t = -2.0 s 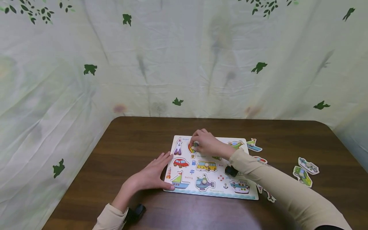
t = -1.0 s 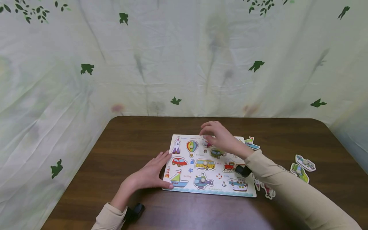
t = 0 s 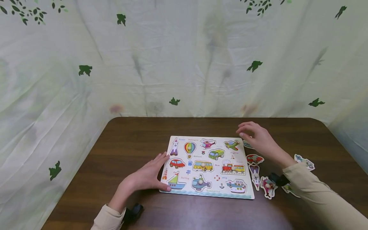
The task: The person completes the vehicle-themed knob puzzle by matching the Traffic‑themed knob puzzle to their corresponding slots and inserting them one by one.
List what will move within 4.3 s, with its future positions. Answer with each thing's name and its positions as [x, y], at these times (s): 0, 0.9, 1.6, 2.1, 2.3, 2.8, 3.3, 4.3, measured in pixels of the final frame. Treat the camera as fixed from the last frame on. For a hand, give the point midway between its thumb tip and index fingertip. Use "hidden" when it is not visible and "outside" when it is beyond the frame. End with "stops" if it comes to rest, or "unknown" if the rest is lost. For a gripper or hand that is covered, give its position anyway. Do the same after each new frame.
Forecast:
sailboat puzzle piece: [247, 144] [249, 144] [249, 143] [250, 141] [249, 142] [242, 146] [236, 152] [213, 169]
right hand: [233, 135] [244, 144] [245, 143] [246, 143] [245, 144] [239, 148] [232, 155] [210, 170]

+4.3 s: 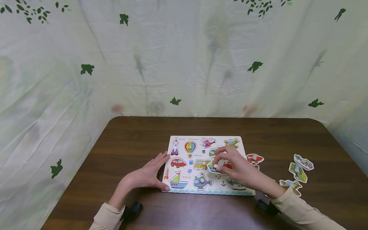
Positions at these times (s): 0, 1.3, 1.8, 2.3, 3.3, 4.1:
sailboat puzzle piece: [213, 167] [182, 181] [177, 183] stops
right hand: [210, 169] [178, 180] [172, 182] [171, 182] [190, 180] [223, 174]

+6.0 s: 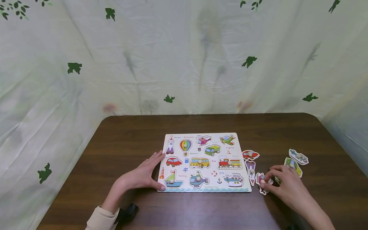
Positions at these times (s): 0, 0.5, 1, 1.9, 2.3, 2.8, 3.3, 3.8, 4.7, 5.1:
pink helicopter puzzle piece: [263, 183] [262, 177] [262, 178] [259, 172] [255, 169] [247, 164] [240, 159] [232, 153] [215, 143] [208, 141]
right hand: [257, 184] [256, 180] [256, 181] [256, 173] [251, 169] [243, 165] [236, 159] [227, 154] [212, 143] [204, 141]

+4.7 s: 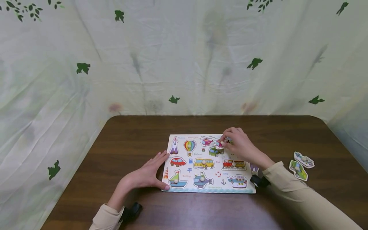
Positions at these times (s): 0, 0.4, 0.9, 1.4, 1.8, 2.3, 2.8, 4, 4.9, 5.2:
pink helicopter puzzle piece: [219, 144] [212, 142] [206, 142] stops
white and purple rocket puzzle piece: [254, 169] [254, 169] [254, 169] [254, 169] [254, 169] [254, 169] [254, 169] [255, 171] [262, 169] [267, 170]
right hand: [216, 144] [209, 142] [203, 142] [202, 142] [202, 141] [217, 139] [231, 146] [250, 175] [257, 170] [260, 171]

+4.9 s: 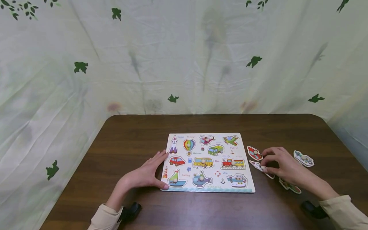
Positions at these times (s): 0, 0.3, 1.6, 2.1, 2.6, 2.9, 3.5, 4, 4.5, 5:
white and purple rocket puzzle piece: [262, 169] [266, 170] [259, 165] [249, 162] [240, 158] [236, 155] [223, 149] [217, 147] [208, 145] [198, 141]
right hand: [257, 170] [260, 170] [253, 166] [243, 163] [234, 159] [230, 156] [218, 151] [211, 148] [202, 146] [192, 141]

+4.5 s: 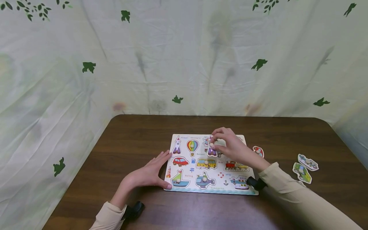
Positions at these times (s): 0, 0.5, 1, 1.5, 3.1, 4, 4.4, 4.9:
white and purple rocket puzzle piece: [212, 146] [202, 142] [191, 143] [183, 143] [177, 145] stops
right hand: [206, 147] [196, 142] [185, 143] [177, 142] [173, 140] [201, 137] [215, 139] [232, 143]

